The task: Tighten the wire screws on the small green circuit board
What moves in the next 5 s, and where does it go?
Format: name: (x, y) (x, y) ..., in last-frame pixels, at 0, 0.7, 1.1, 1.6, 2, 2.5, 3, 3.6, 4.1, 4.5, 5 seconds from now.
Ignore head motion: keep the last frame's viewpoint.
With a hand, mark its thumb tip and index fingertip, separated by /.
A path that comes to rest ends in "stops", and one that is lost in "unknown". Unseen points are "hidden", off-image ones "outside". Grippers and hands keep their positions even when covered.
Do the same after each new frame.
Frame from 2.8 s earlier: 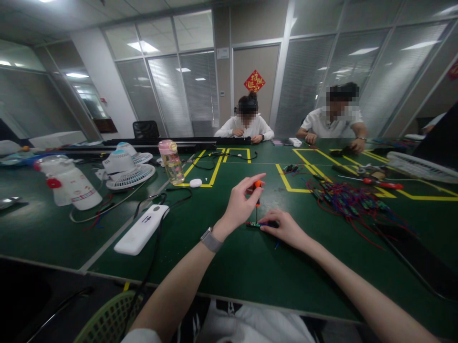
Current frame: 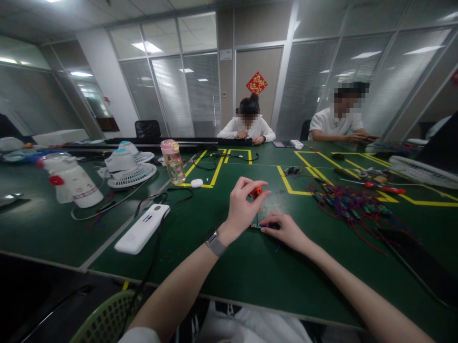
left hand: (267, 191)/(267, 184) (258, 187)/(269, 179) (260, 187)/(268, 179) (258, 188)/(266, 173) (260, 188)/(265, 179) (262, 188)/(264, 182) (263, 191)/(268, 179) (261, 190)/(270, 176) (261, 188)/(268, 178) stops

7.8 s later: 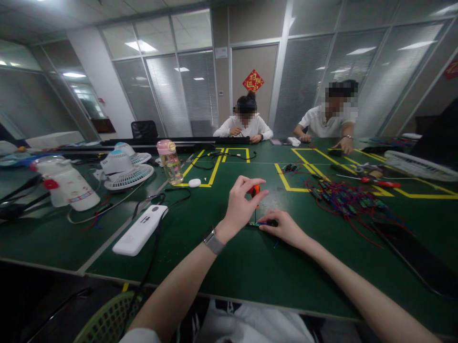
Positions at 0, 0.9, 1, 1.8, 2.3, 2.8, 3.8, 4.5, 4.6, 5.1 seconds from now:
left hand: (266, 190)/(266, 182) (263, 189)/(266, 177) (266, 191)/(265, 181) (254, 185)/(261, 172) (255, 185)/(264, 175) (256, 185)/(262, 173) (257, 185)/(260, 175) (256, 183)/(261, 177) stops

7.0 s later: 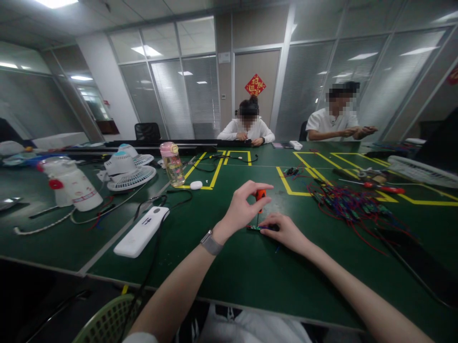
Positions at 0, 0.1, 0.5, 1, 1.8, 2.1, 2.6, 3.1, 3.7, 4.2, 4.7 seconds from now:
left hand: (270, 199)/(273, 189) (268, 196)/(273, 189) (266, 193)/(267, 190) (263, 191)/(269, 185) (262, 192)/(268, 183) (258, 189)/(265, 177) (260, 189)/(266, 181) (266, 195)/(269, 184) (256, 188)/(266, 178) stops

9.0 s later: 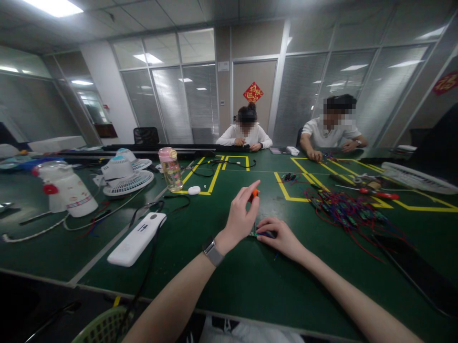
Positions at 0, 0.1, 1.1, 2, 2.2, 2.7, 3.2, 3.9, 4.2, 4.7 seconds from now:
left hand: (258, 198)/(262, 182) (261, 200)/(266, 186) (267, 201)/(264, 193) (264, 200)/(264, 191) (254, 195)/(263, 181) (258, 198)/(266, 184) (258, 198)/(269, 187) (271, 205)/(268, 197) (260, 200)/(267, 184) (257, 198)/(266, 187)

